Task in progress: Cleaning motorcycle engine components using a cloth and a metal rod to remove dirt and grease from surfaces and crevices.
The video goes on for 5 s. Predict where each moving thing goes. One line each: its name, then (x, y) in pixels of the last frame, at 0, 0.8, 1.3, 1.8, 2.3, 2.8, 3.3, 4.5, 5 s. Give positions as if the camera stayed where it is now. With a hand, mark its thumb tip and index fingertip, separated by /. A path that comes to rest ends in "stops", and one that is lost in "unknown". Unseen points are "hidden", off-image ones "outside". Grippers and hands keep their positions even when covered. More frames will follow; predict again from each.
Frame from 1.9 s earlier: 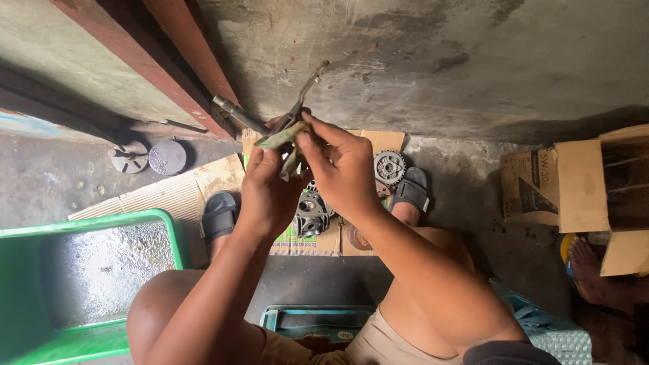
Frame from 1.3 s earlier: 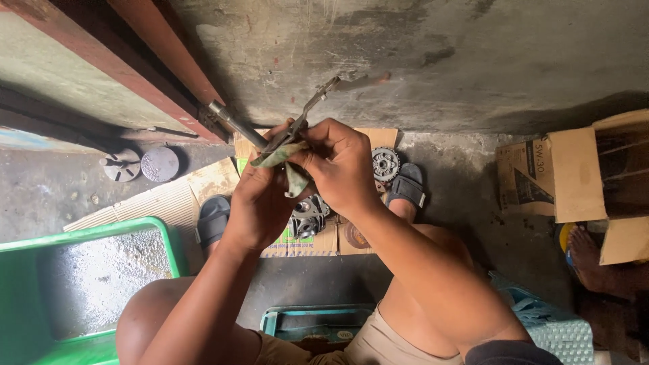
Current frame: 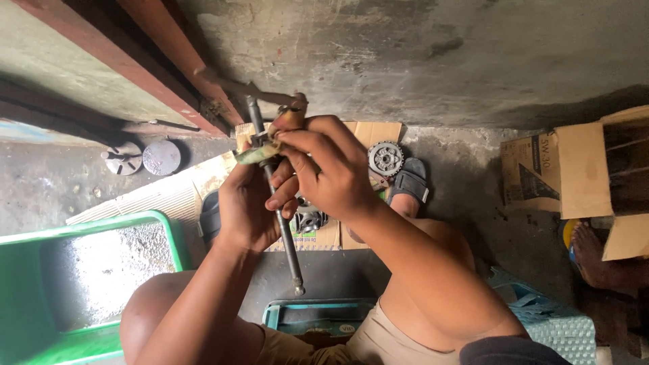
metal gear shift shaft with spring and lever arm: (271, 180) (288, 188) (277, 185) (281, 187) (280, 188) (279, 188) (269, 185) (266, 180) (248, 166)
small greasy greenish cloth: (266, 150) (293, 148) (298, 153) (295, 152) (293, 149) (294, 149) (318, 130) (287, 131) (290, 129)
left hand: (247, 145)/(278, 159) (266, 149)/(308, 153) (260, 145)/(295, 166) (265, 149)/(296, 170) (263, 153)/(297, 172) (261, 152)/(294, 172) (251, 150)/(282, 161) (246, 147)/(280, 157) (209, 142)/(257, 147)
right hand: (284, 140)/(283, 136) (275, 139)/(290, 144) (289, 137)/(283, 139) (284, 143)/(292, 155) (285, 149)/(292, 153) (277, 154)/(295, 159) (302, 137)/(296, 101) (284, 132)/(280, 127) (292, 136)/(305, 132)

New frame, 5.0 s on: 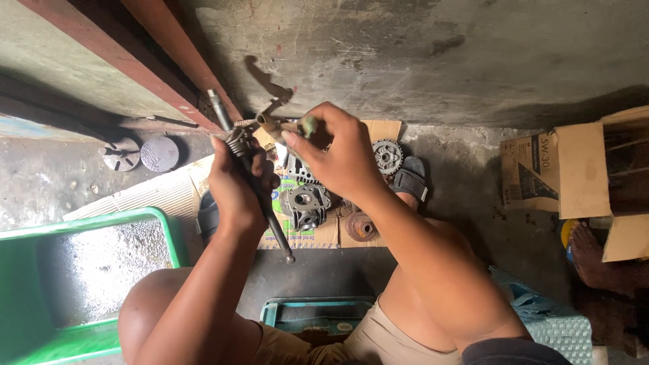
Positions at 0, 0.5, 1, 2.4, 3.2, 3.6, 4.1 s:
metal gear shift shaft with spring and lever arm: (246, 164) (234, 147) (245, 149) (268, 146) (294, 146) (282, 144) (279, 140)
small greasy greenish cloth: (289, 127) (264, 166) (268, 161) (299, 147) (305, 130) (298, 145) (284, 137)
left hand: (208, 140)/(256, 145) (196, 141)/(258, 118) (218, 145)/(263, 123) (252, 144)/(268, 154) (280, 146)/(293, 147) (289, 154)/(279, 142) (262, 138)/(273, 141)
right hand: (291, 134)/(304, 130) (252, 170)/(250, 159) (258, 167)/(271, 152) (288, 138)/(282, 133) (303, 127)/(291, 120) (290, 141)/(280, 131) (302, 151)/(285, 130)

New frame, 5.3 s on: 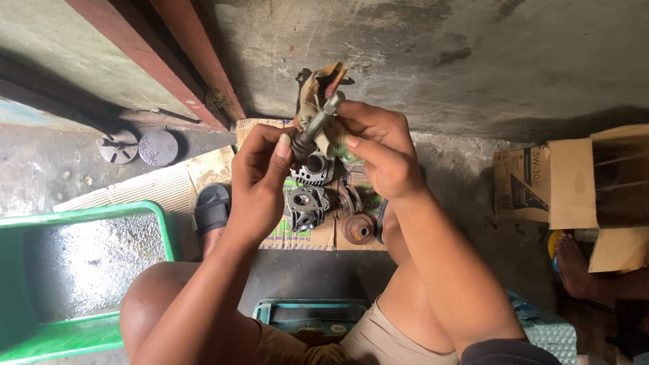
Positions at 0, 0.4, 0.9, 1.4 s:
metal gear shift shaft with spring and lever arm: (303, 142) (301, 143) (311, 153) (321, 156)
small greasy greenish cloth: (324, 114) (331, 138) (306, 144) (336, 111)
left hand: (284, 141)/(296, 148) (281, 140)/(293, 151) (296, 150)/(308, 161) (300, 148)/(312, 167)
right hand: (347, 145)/(324, 114) (343, 129)/(336, 109) (304, 144)/(310, 127) (336, 114)/(340, 121)

